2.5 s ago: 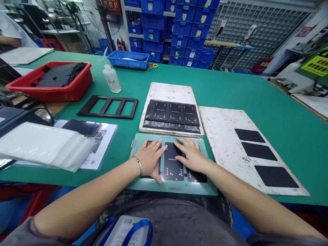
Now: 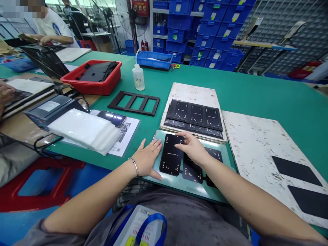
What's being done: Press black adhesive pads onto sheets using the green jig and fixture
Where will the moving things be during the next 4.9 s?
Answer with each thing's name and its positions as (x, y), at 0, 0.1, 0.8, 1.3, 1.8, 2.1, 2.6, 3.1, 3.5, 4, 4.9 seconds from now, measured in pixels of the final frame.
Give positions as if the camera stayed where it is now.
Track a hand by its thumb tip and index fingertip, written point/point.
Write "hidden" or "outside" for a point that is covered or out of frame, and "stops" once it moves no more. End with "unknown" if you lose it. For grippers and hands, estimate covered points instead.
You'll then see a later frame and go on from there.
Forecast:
green hinged jig lid: (184, 183) (184, 183) (184, 183) (184, 183) (184, 183) (190, 185) (201, 181) (136, 152) (95, 134) stops
left hand: (164, 179)/(163, 145) (164, 179)/(163, 145) (163, 180)/(166, 148) (162, 181)/(167, 150) (180, 208)/(187, 172) (180, 203)/(190, 171) (182, 198)/(192, 165) unknown
right hand: (175, 146)/(176, 135) (175, 146)/(176, 136) (175, 150)/(174, 139) (171, 187)/(171, 164) (219, 162)/(218, 151) (217, 176)/(222, 152) (239, 166)/(242, 143) (191, 173)/(190, 151) (158, 171)/(157, 145) (154, 146)/(158, 151) (185, 190)/(177, 193)

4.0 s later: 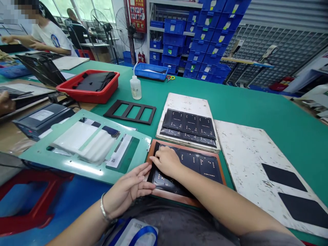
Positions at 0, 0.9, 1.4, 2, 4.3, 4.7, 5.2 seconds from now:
green hinged jig lid: (90, 145) (90, 145) (90, 145) (90, 145) (192, 171) (184, 174) (184, 174)
black adhesive pad: (163, 174) (170, 167) (194, 148) (183, 109) hidden hidden hidden
black adhesive pad: (283, 177) (283, 177) (283, 177) (283, 177) hidden (258, 159) (222, 176)
glossy black three-panel sheet: (186, 169) (191, 172) (203, 157) (195, 113) (191, 117) stops
left hand: (144, 173)/(149, 162) (168, 173)/(166, 174) (204, 158)/(202, 157) (176, 112)/(173, 112) (176, 200)/(171, 203) (193, 198)/(198, 178) (199, 204)/(205, 198)
right hand: (152, 156)/(155, 161) (182, 203)/(174, 206) (229, 185)/(205, 186) (213, 122)/(216, 126) (282, 164)/(287, 147) (284, 156)/(291, 144) (222, 158)/(221, 155)

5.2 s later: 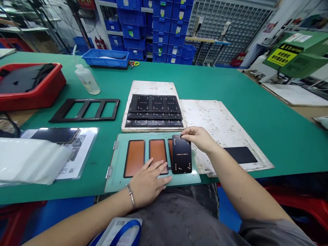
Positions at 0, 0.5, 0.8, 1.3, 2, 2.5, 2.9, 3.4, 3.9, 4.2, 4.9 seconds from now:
black adhesive pad: (241, 155) (241, 155) (241, 155) (241, 155) (240, 151) (203, 148) (149, 157) (156, 157) stops
left hand: (166, 186)/(172, 178) (166, 186)/(173, 179) (165, 186)/(174, 178) (165, 187)/(175, 178) (165, 189)/(176, 176) (139, 176)/(139, 156) (138, 183)/(138, 159) (138, 183)/(138, 160) (150, 193)/(155, 168) (151, 188)/(155, 166) (134, 117)/(133, 115)
right hand: (181, 137)/(182, 135) (179, 137)/(179, 135) (177, 148)/(174, 140) (180, 152)/(178, 143) (232, 160)/(236, 144) (210, 137)/(211, 119) (154, 142)/(155, 134) (158, 143)/(157, 137) (154, 165)/(153, 149) (171, 153)/(168, 143) (207, 175)/(197, 157)

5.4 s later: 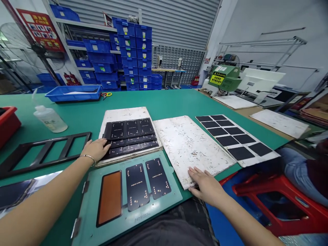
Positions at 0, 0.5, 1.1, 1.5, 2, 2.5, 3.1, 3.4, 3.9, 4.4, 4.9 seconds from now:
black adhesive pad: (227, 141) (227, 141) (227, 135) (207, 142) (186, 150) (182, 150) (182, 150) (184, 148) (185, 137) (124, 177) (87, 208)
black adhesive pad: (217, 131) (217, 131) (216, 127) (198, 132) (177, 138) (175, 141) stops
white board of black pads: (232, 137) (232, 137) (231, 132) (213, 139) (193, 143) stops
left hand: (109, 145)/(107, 142) (111, 154)/(111, 147) (99, 199)/(103, 180) (102, 204)/(107, 186) (106, 205)/(107, 185) (107, 206)/(108, 185) (108, 207)/(108, 186) (107, 207)/(107, 186) (108, 207)/(108, 187) (110, 228)/(104, 190) outside/(98, 196)
right hand: (190, 189)/(186, 172) (247, 163)/(246, 162) (246, 150)/(242, 149) (222, 165)/(223, 163) (201, 176)/(205, 181) (187, 178)/(195, 161) (180, 165)/(189, 151) (173, 157)/(177, 143) (187, 143)/(188, 129) (133, 161)/(136, 145) (101, 182)/(105, 174)

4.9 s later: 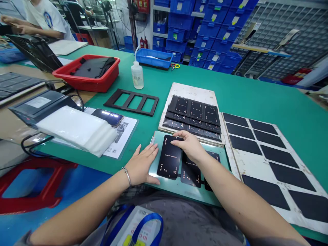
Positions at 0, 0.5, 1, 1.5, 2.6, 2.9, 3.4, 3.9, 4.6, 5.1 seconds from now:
green hinged jig lid: (183, 174) (183, 174) (183, 174) (183, 174) (79, 121) (97, 137) stops
black adhesive pad: (213, 164) (213, 164) (213, 164) (213, 164) (213, 164) (213, 164) (213, 164) (213, 164) (213, 164) (220, 164)
black adhesive pad: (191, 172) (191, 172) (191, 172) (191, 172) (191, 172) (191, 172) (191, 172) (191, 172) (191, 172) (209, 157)
black adhesive pad: (170, 157) (169, 157) (168, 158) (180, 168) (180, 168) (180, 168) (180, 168) (180, 168) (189, 164) (237, 149)
glossy black three-panel sheet: hidden hidden hidden hidden (187, 165) (187, 165) (187, 162) (188, 163) (193, 165) (207, 152)
left hand: (160, 185)/(159, 149) (159, 185)/(159, 149) (159, 185)/(164, 155) (181, 189)/(177, 152) (115, 158)/(121, 151) (133, 190)/(135, 197) (151, 164)/(154, 155) (152, 166)/(154, 156) (173, 168)/(170, 167) (223, 158)/(215, 155)
right hand: (171, 142)/(174, 137) (172, 145)/(173, 139) (166, 180)/(170, 156) (218, 158)/(219, 147) (189, 174)/(186, 152) (174, 164)/(172, 141) (158, 145)/(160, 151) (158, 147)/(159, 152) (194, 195)/(188, 206) (235, 186)/(214, 189)

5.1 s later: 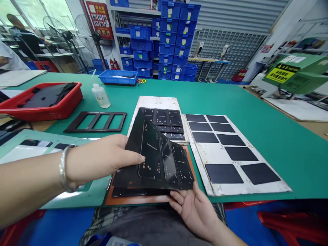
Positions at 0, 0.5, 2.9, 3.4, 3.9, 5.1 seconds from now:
green hinged jig lid: (54, 171) (54, 171) (70, 156) hidden hidden (153, 175)
black adhesive pad: (182, 163) (196, 120) (172, 112) stops
black adhesive pad: (169, 159) (174, 118) (160, 111) stops
black adhesive pad: (152, 150) (148, 113) stops
black adhesive pad: (205, 137) (205, 137) (205, 137) (204, 135) hidden (181, 167)
glossy black three-panel sheet: (161, 156) (169, 118) (157, 111) stops
right hand: (191, 180)/(175, 189) (201, 133)/(198, 130) (199, 129)/(203, 126) (190, 140)/(198, 131) (209, 131)/(214, 120) (183, 154)/(180, 149)

